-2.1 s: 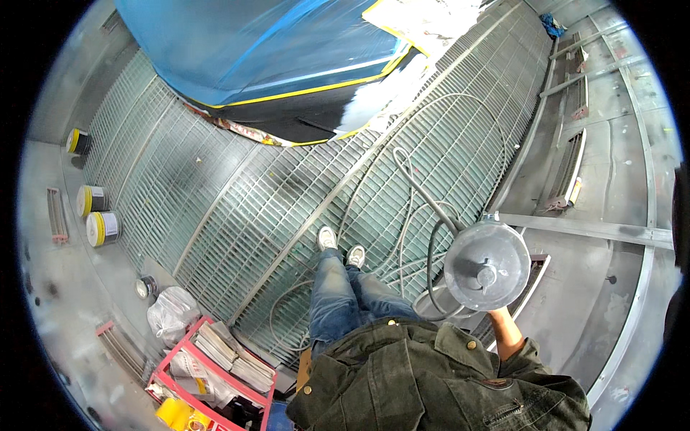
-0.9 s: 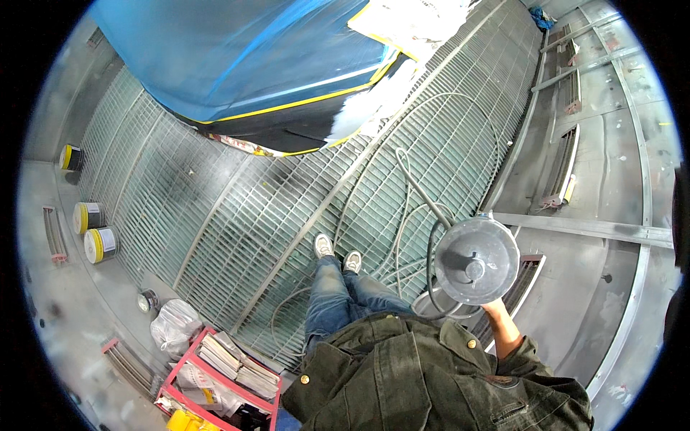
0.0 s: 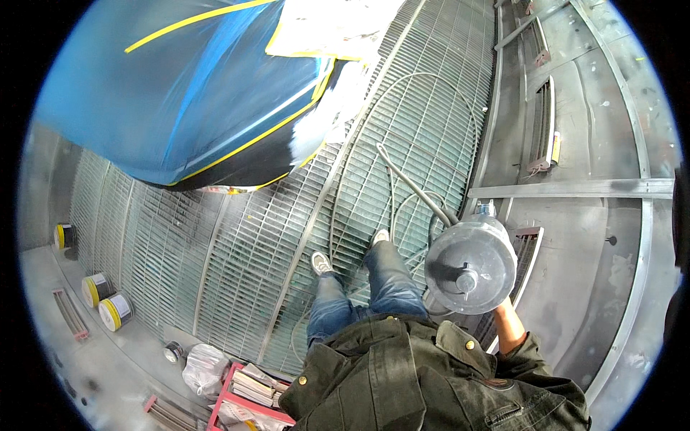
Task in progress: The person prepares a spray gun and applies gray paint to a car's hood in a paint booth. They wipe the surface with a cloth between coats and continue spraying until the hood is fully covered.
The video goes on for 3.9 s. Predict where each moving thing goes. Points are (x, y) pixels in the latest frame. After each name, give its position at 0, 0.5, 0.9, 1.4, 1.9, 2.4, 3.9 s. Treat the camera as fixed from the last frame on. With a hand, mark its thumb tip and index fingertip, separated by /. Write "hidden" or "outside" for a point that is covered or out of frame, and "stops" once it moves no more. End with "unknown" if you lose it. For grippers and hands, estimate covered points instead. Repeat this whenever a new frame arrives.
blue spray gun with gray cup: (470, 265) (504, 166) (552, 165) (593, 138) (626, 100) (592, 126) (431, 133)
gray air hose: (410, 183) (410, 183) (434, 154) (410, 311) (348, 166) (357, 190) (357, 190)
pale yellow tack cloth: hidden (327, 367) (449, 172) (323, 303) (342, 311) (360, 318) (353, 180)
left hand: (312, 358)/(314, 361) (319, 342)/(318, 343) (452, 160)/(445, 129) (362, 297)/(353, 299) (283, 405)/(280, 400) (329, 309)/(328, 309) (343, 177)/(337, 173)
right hand: (471, 267)/(493, 226) (502, 182)/(514, 145) (531, 180)/(532, 166) (560, 148)/(564, 141) (588, 92)/(586, 99) (553, 146)/(546, 140) (418, 152)/(407, 147)

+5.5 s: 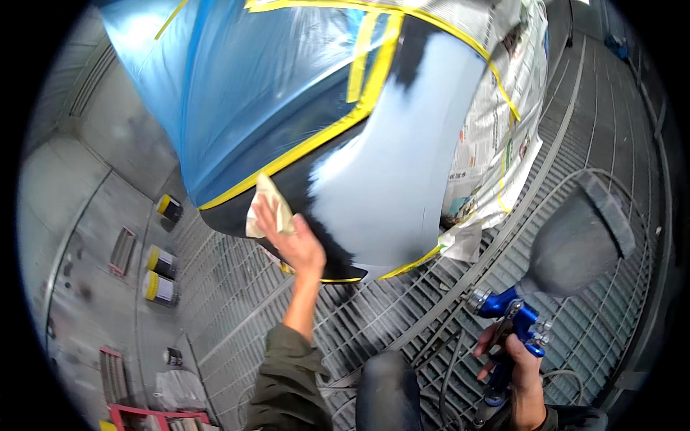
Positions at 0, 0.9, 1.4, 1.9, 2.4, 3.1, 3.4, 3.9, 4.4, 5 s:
blue spray gun with gray cup: (537, 278) (549, 295) (560, 258) (513, 291) (345, 311) (310, 351) (473, 284) (609, 172) (539, 204) (519, 207)
gray air hose: (451, 377) (451, 377) (451, 377) (451, 377) (451, 377) (451, 377) (451, 377) (464, 406) (400, 422) outside
pale yellow tack cloth: (268, 207) (328, 236) (457, 407) (452, 429) outside outside outside (441, 419) outside outside
left hand: (299, 214)/(269, 199) (354, 234)/(320, 232) (480, 390)/(501, 381) (484, 408)/(487, 410) (429, 415)/(430, 403) (435, 428)/(435, 417) outside/(501, 403) (448, 403)/(456, 396) (334, 419)/(324, 415) (345, 427)/(342, 417)
right hand: (514, 339)/(492, 327) (515, 360)/(505, 347) (531, 321)/(517, 311) (486, 353)/(470, 340) (347, 377)/(350, 365) (338, 418)/(346, 406) (475, 389)/(438, 357) (601, 226)/(579, 227) (533, 243)/(521, 248) (516, 238)/(511, 242)

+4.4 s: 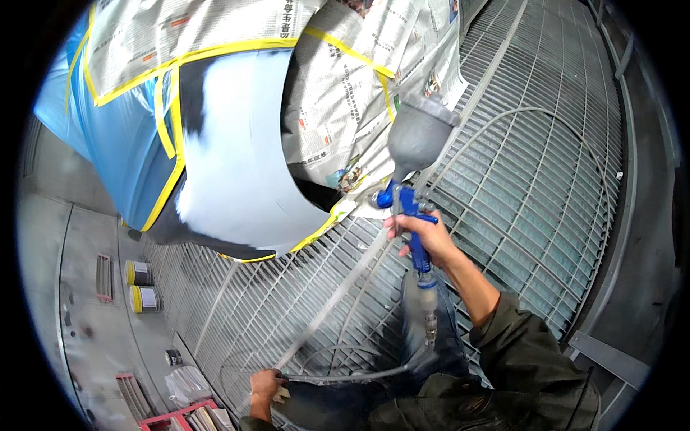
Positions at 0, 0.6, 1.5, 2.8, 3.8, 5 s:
blue spray gun with gray cup: (408, 172) (390, 176) (423, 77) (415, 132) outside (316, 206)
gray air hose: (345, 377) (354, 391) (360, 392) (369, 394) (380, 368) (346, 378)
pale yellow tack cloth: (281, 394) (289, 403) (291, 387) (298, 396) (308, 391) (285, 397)
left hand: (284, 381)/(278, 378) (287, 387)/(282, 379) (283, 378)/(280, 365) (293, 382)/(290, 373) (305, 371)/(302, 362) (286, 384)/(278, 377)
right hand: (400, 217)/(390, 222) (387, 210)/(384, 214) (415, 107)/(396, 118) (412, 162)/(402, 167) outside (310, 284)/(308, 277)

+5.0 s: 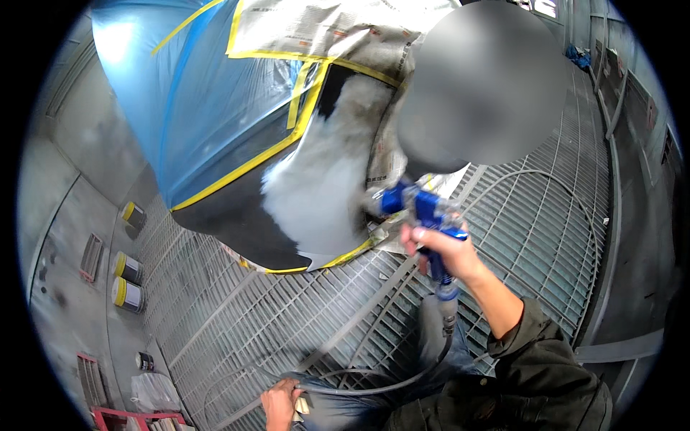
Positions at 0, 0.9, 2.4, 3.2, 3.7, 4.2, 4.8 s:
blue spray gun with gray cup: (431, 172) (428, 256) (432, 253) (299, 53) (282, 80) (257, 23) (212, 317)
gray air hose: (367, 391) (342, 368) (336, 357) (236, 400) (215, 399) (203, 362) (198, 335)
pale yellow tack cloth: (301, 406) (297, 376) (300, 367) (174, 404) (162, 376) (152, 349) (163, 313)
left hand: (304, 392)/(297, 384) (295, 363)/(292, 355) (299, 353)/(294, 346) (185, 387)/(179, 371) (176, 370)/(178, 354) (169, 341)/(172, 331) (170, 304)/(173, 300)
right hand: (415, 230)/(407, 232) (400, 294)/(402, 284) (406, 287)/(409, 278) (255, 126)/(295, 104) (219, 160)/(268, 135) (208, 101)/(255, 53) (194, 318)/(209, 311)

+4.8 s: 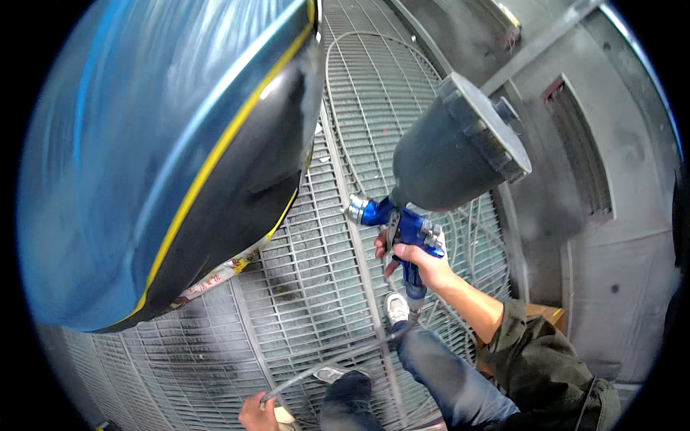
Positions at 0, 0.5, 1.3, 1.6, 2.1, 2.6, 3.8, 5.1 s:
blue spray gun with gray cup: (420, 192) (373, 219) (355, 215) (355, 216) (379, 162) (388, 151) (410, 101) outside
gray air hose: (323, 364) (288, 321) (279, 324) (277, 326) (313, 306) (340, 294) (369, 293) outside
pale yellow tack cloth: (284, 415) (258, 360) (266, 379) (258, 375) (282, 359) (310, 339) (320, 347) hidden
left hand: (270, 398)/(263, 394) (247, 347)/(241, 343) (252, 369)/(243, 367) (247, 365)/(238, 366) (279, 345)/(270, 342) (306, 323)/(296, 319) (318, 325)/(310, 318) unknown
right hand: (397, 248)/(384, 231) (354, 244)/(347, 236) (339, 239)/(336, 234) (340, 240)/(334, 234) (371, 201)/(362, 194) (393, 197)/(381, 186) (425, 168)/(390, 143) outside

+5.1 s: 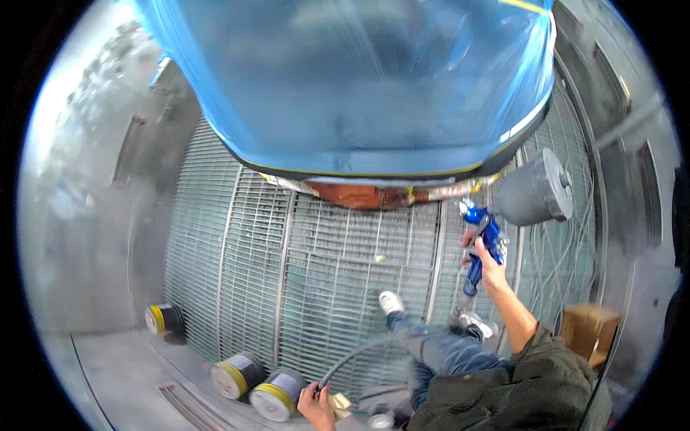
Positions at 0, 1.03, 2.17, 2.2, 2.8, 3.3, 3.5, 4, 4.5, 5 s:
blue spray gun with gray cup: (501, 210) (339, 236) (493, 230) (490, 228) (300, 206) (242, 234) (227, 242) (178, 211) (158, 187) (174, 172)
gray air hose: (367, 347) (290, 291) (358, 283) (356, 282) (277, 305) (247, 339) (230, 333) (164, 290) (164, 227) (171, 177)
pale yellow tack cloth: (341, 405) (263, 337) (315, 325) (313, 324) hidden hidden hidden hidden hidden (150, 164)
left hand: (324, 388)/(316, 386) (248, 321)/(251, 320) (313, 306)/(311, 302) (312, 305)/(310, 302) (235, 327)/(232, 325) (210, 357)/(209, 359) (197, 352)/(198, 355) (161, 279)/(163, 280) (123, 205)/(124, 203) (156, 155)/(157, 153)
right hand: (477, 240)/(470, 236) (319, 248)/(319, 240) (464, 246)/(468, 242) (461, 246)/(464, 241) (293, 235)/(304, 216) (227, 254)/(238, 243) (213, 256)/(217, 249) (165, 223)/(169, 218) (145, 190)/(148, 187) (169, 170)/(174, 168)

